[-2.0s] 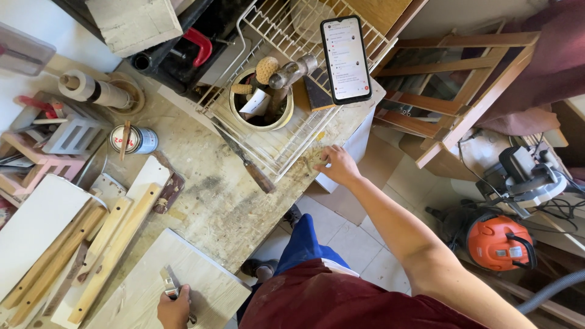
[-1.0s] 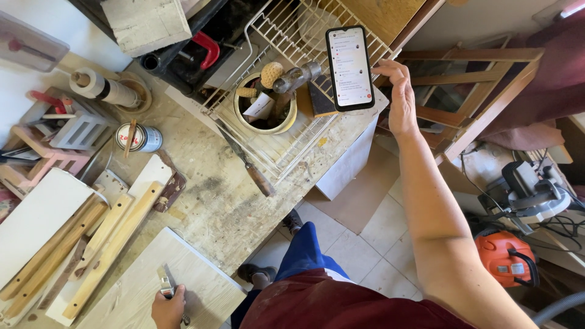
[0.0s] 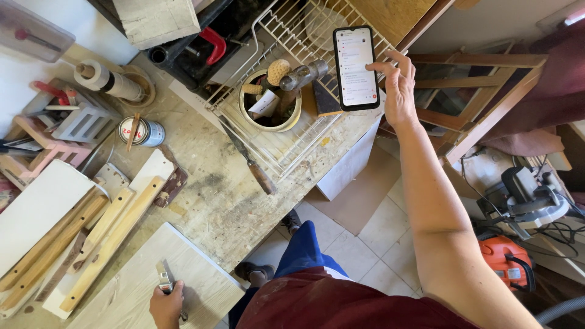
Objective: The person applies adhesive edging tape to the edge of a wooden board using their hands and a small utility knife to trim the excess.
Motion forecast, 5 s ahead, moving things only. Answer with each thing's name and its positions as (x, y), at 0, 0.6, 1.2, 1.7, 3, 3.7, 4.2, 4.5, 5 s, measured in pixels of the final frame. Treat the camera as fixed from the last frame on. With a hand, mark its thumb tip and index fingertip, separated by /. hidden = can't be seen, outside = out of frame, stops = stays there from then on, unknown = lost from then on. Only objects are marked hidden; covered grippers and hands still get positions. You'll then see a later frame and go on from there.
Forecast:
right hand: (396, 71)/(366, 69) (369, 72)/(344, 69) (401, 124)/(382, 117) (318, 171)/(327, 148) (317, 182)/(323, 150) stops

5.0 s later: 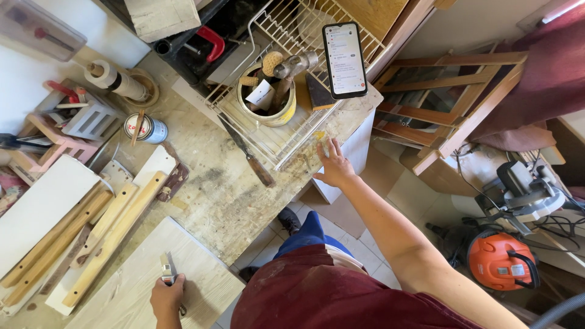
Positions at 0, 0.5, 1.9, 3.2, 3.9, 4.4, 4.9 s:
right hand: (313, 176)/(318, 143) (312, 176)/(318, 144) (386, 67)/(356, 67) (383, 70)/(357, 58) (382, 69)/(356, 60) (381, 68)/(355, 65) (380, 68)/(357, 60)

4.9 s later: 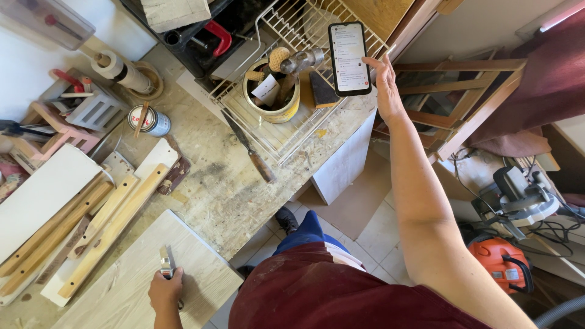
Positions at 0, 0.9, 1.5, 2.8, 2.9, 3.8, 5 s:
silver utility knife: (166, 268) (168, 268) (167, 267) outside outside outside outside
pale wood-grain board: (146, 285) (146, 285) (146, 285) (146, 285) (146, 285) outside outside
left hand: (179, 266)/(170, 276) (180, 267)/(171, 277) (179, 265)/(171, 276) (169, 328)/outside outside outside outside
right hand: (386, 66)/(362, 59) (363, 69)/(341, 66) (396, 82)/(388, 82) (293, 186)/(295, 189) (251, 226)/(255, 228) outside outside

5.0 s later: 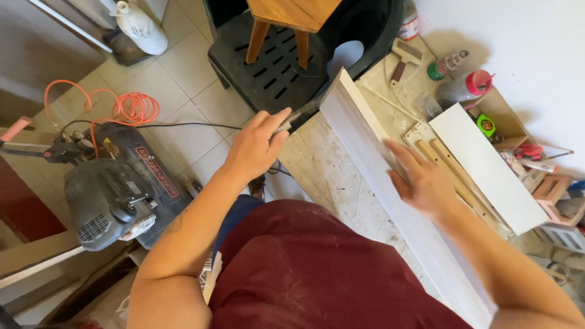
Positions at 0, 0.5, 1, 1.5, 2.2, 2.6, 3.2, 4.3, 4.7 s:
silver utility knife: (285, 123) (322, 97) (325, 95) (324, 92) (325, 87) (326, 85) (326, 82) (325, 77) (319, 54)
pale wood-grain board: (407, 196) (387, 154) (386, 147) (381, 147) stops
left hand: (283, 133)/(287, 113) (317, 109)/(323, 84) (319, 108)/(324, 82) (319, 103)/(324, 79) (321, 97)/(325, 76) (321, 95)/(327, 73) (320, 92)/(328, 70) (321, 86)/(329, 65) (314, 67)/(319, 43)
right hand: (393, 173)/(386, 144) (353, 99)/(360, 70) (343, 94)/(348, 68) (342, 87)/(347, 70) (345, 84)/(348, 70) (346, 80)/(348, 71) (345, 80)/(347, 70) (342, 76)/(347, 71) (351, 69)/(347, 71)

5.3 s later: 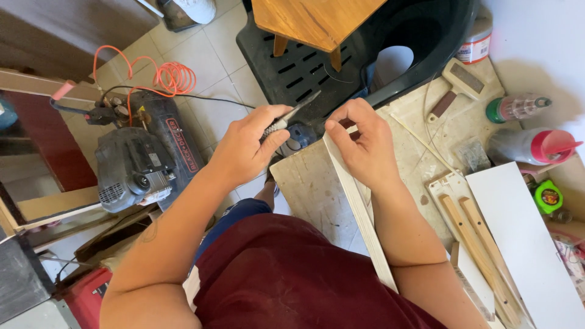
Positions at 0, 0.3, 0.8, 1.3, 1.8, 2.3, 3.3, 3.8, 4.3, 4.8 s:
silver utility knife: (284, 120) (295, 144) (304, 151) (306, 150) (307, 147) (303, 147) (304, 135) (282, 117) (313, 128) (308, 122)
pale wood-grain board: (365, 222) (361, 222) (359, 222) (360, 222) (360, 223) (360, 222) (362, 223) (361, 224) (365, 229) (361, 245)
left hand: (287, 129)/(290, 109) (288, 154)/(296, 128) (294, 164)/(300, 137) (296, 164)/(302, 136) (300, 160)/(307, 131) (293, 158)/(303, 131) (302, 146)/(312, 117) (299, 133)/(294, 118) (332, 141)/(322, 129) (322, 144)/(322, 134)
right hand: (328, 120)/(330, 125) (335, 137)/(337, 122) (324, 144)/(332, 129) (325, 143)/(331, 130) (329, 140)/(332, 128) (326, 142)/(333, 129) (338, 132)/(356, 113) (321, 133)/(338, 115) (350, 246)/(364, 188) outside/(416, 311)

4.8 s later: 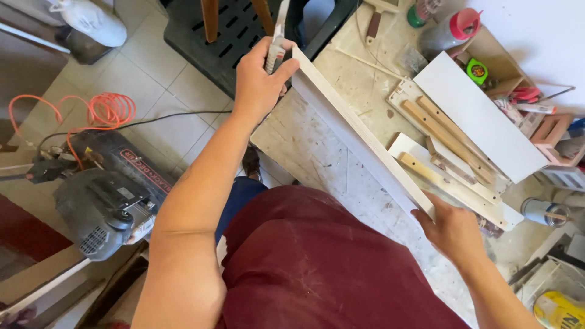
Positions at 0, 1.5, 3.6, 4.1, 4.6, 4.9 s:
silver utility knife: (276, 44) (242, 98) hidden outside outside outside
pale wood-grain board: (358, 146) (305, 175) outside outside outside outside
left hand: (295, 60)/(291, 51) (250, 108)/(254, 102) unknown
right hand: (417, 213)/(421, 190) (365, 231)/(368, 207) (241, 49)/(250, 33) (222, 43)/(228, 7) outside outside

